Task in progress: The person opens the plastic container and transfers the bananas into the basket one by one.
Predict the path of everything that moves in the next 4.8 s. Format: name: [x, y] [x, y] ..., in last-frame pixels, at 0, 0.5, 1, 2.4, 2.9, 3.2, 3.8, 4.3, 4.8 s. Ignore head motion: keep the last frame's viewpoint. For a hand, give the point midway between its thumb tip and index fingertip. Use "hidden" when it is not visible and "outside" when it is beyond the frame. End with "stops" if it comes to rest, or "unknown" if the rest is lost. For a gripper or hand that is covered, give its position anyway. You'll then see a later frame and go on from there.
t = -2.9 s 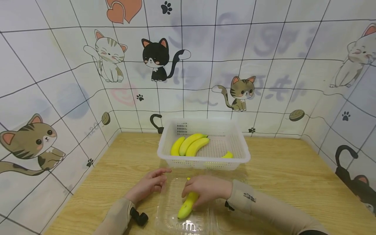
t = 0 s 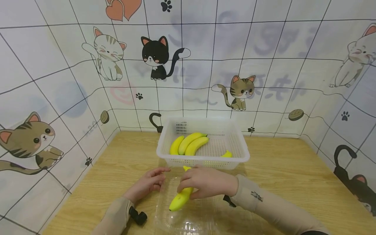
yellow banana: [183, 195] [183, 194] [180, 189] [188, 161] [193, 155] [197, 153] [204, 148] [210, 148] [214, 150]
right hand: [187, 197] [187, 196] [185, 191] [192, 164] [197, 157] [201, 154] [208, 149] [214, 150] [218, 151]

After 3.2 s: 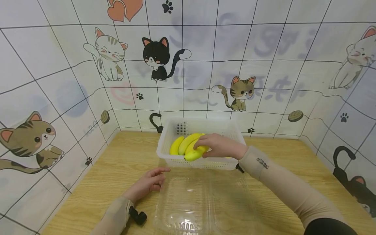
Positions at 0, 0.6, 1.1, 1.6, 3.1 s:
yellow banana: [197, 153] [205, 149] [211, 149] [214, 150] [217, 154]
right hand: [201, 154] [209, 150] [214, 150] [218, 152] [219, 155]

